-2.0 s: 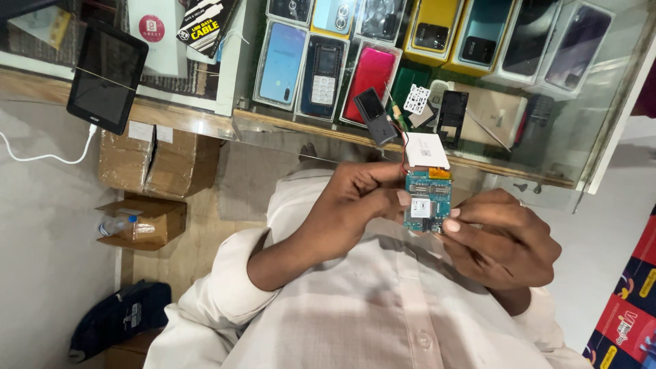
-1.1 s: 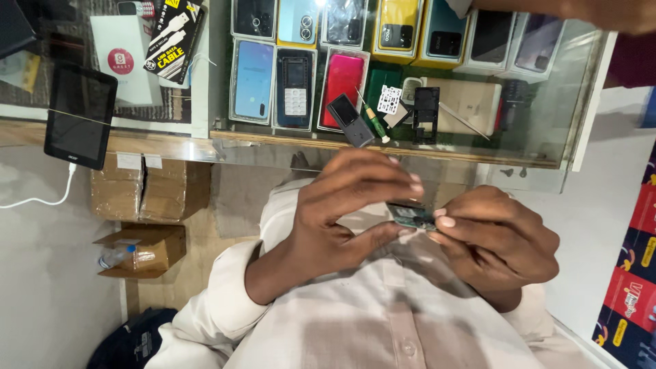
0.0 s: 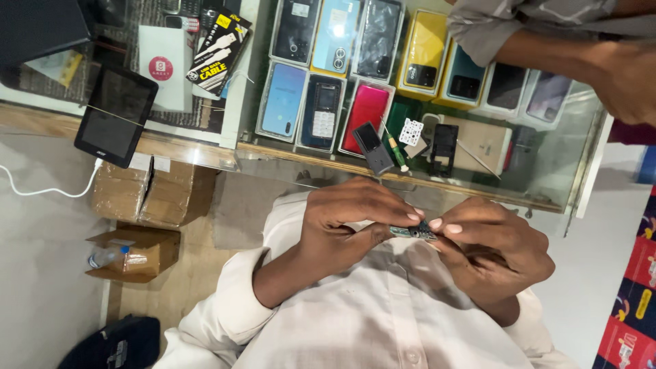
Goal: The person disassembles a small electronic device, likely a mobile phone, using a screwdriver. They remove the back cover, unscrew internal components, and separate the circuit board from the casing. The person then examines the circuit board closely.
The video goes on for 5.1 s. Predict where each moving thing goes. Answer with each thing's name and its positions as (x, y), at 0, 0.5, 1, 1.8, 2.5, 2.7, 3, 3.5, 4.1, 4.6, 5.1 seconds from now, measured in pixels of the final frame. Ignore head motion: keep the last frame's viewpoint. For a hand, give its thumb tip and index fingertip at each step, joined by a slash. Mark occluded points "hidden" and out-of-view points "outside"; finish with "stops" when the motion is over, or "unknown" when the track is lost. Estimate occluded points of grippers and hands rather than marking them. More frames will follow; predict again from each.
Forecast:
blue-green phone circuit board with attached white-backed screen: (412, 232) (385, 188) (345, 159) (371, 209) (422, 356) outside (392, 347) (346, 289) (357, 285) (391, 318) (434, 327)
left hand: (396, 229)/(410, 219) (378, 193)/(383, 179) (340, 168)/(350, 157) (352, 207)/(375, 205) (409, 357)/(420, 345) outside/(412, 367) (375, 361)/(387, 343) (330, 303)/(347, 290) (330, 261)/(332, 262) (380, 353)/(407, 309) (436, 345)/(459, 304)
right hand: (430, 235)/(454, 220) (410, 187)/(428, 167) (383, 162)/(389, 148) (392, 243)/(408, 253) outside/(445, 368) outside/(425, 368) (395, 360)/(409, 350) (354, 302)/(365, 292) (355, 304)/(365, 304) (386, 326)/(401, 331) outside

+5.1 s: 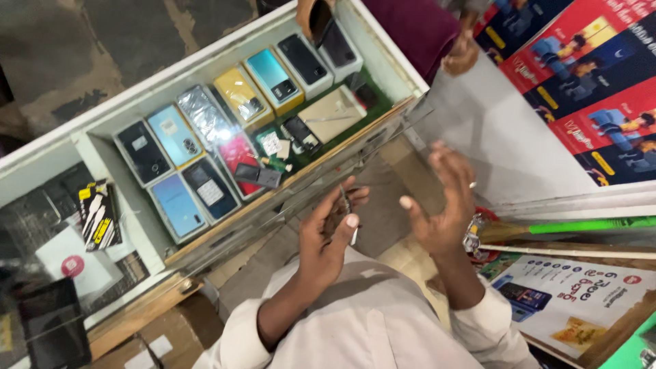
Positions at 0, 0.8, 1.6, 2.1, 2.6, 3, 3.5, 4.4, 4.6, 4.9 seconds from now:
blue-green phone circuit board with attached white-backed screen: (345, 208) (400, 209) (464, 250) (432, 307) (451, 366) outside outside (436, 330) (399, 298) (335, 261)
left hand: (354, 216)/(348, 179) (400, 215)/(398, 188) (457, 245)/(474, 227) (420, 298)/(445, 291) (444, 358)/(465, 353) outside outside (435, 336)/(450, 325) (396, 303)/(416, 295) (332, 265)/(354, 256)
right hand: (402, 196)/(434, 155) (567, 122)/outside (490, 286)/(494, 280) (537, 354)/outside outside outside outside (464, 324)/(456, 303) (421, 295)/(412, 279) (368, 260)/(359, 247)

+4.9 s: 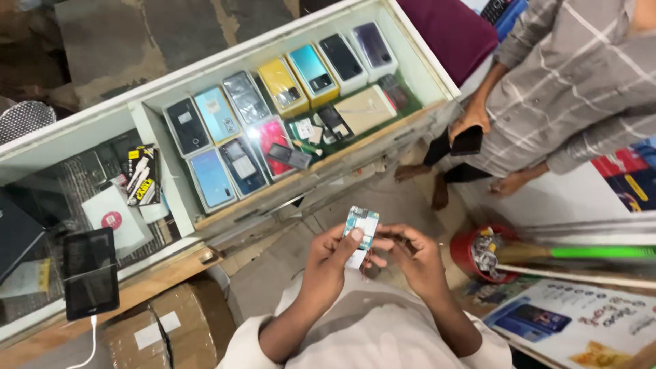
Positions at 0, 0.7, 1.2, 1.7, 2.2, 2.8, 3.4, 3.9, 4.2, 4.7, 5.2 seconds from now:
blue-green phone circuit board with attached white-backed screen: (361, 228) (330, 138) (309, 121) (268, 124) (274, 134) (276, 125) (286, 123) (314, 125) (326, 158) (386, 222) outside
left hand: (359, 230)/(379, 227) (320, 135)/(341, 131) (307, 117)/(319, 114) (264, 118)/(275, 116) (271, 131)/(282, 128) (272, 121)/(283, 115) (284, 118)/(293, 116) (314, 123)/(324, 120) (325, 161)/(335, 158) (384, 221)/(396, 219) outside
right hand: (390, 241)/(382, 227) (347, 128)/(345, 129) (343, 121)/(343, 125) (330, 120)/(333, 115) (314, 143)/(313, 133) (311, 114)/(311, 110) (360, 110)/(361, 105) (370, 130)/(374, 125) (369, 194)/(372, 188) (408, 263)/(414, 256) outside

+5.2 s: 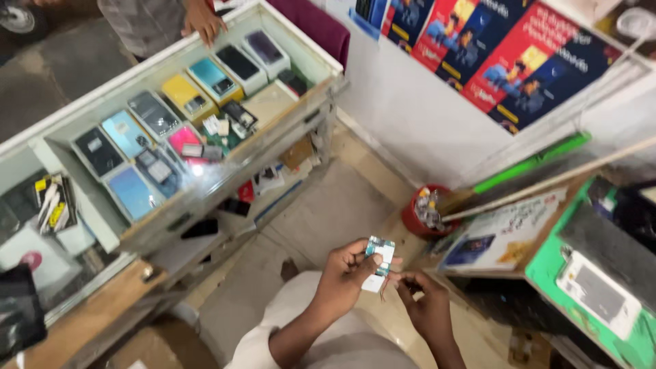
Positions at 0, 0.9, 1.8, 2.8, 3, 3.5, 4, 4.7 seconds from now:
blue-green phone circuit board with attached white-backed screen: (379, 256) (276, 203) (195, 118) (155, 115) (162, 121) (179, 126) stops
left hand: (376, 259)/(387, 255) (275, 205)/(284, 198) (196, 118)/(200, 113) (151, 113)/(156, 106) (159, 119)/(164, 113) (175, 124)/(183, 121) (172, 117)/(180, 116) (174, 123)/(181, 120)
right hand: (397, 288)/(399, 279) (316, 231)/(319, 226) (198, 121)/(179, 99) (171, 102)/(158, 66) (174, 101)/(161, 64) (186, 109)/(173, 81) (188, 110)/(175, 88) (193, 116)/(180, 100)

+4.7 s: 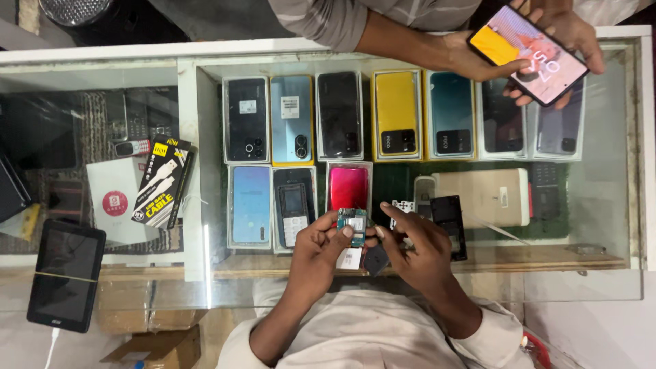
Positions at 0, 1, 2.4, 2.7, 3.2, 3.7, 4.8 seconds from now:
blue-green phone circuit board with attached white-backed screen: (352, 228) (345, 218) (378, 254) (376, 254) (365, 254) (375, 271) (466, 252)
left hand: (350, 227)/(363, 219) (344, 229)/(350, 203) (376, 266)/(384, 231) (378, 264)/(387, 234) (366, 261)/(371, 234) (377, 275)/(388, 249) (458, 267)/(468, 249)
right hand: (382, 227)/(386, 204) (400, 217)/(421, 182) (436, 279)/(438, 264) (440, 243)/(444, 219) (402, 252)/(400, 229) (421, 266)/(421, 245) (539, 280)/(550, 261)

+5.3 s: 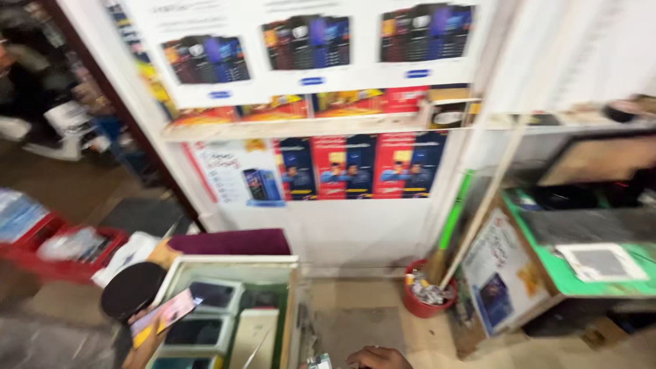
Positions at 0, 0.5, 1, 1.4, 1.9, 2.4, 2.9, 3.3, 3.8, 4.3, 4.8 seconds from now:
blue-green phone circuit board with attached white-backed screen: (320, 362) (350, 364) outside outside outside outside outside outside outside outside outside
left hand: (328, 337)/(328, 334) (349, 361)/(351, 348) outside outside outside outside outside outside outside outside outside
right hand: (348, 362)/(339, 357) outside/(376, 362) outside outside outside outside outside outside outside outside outside

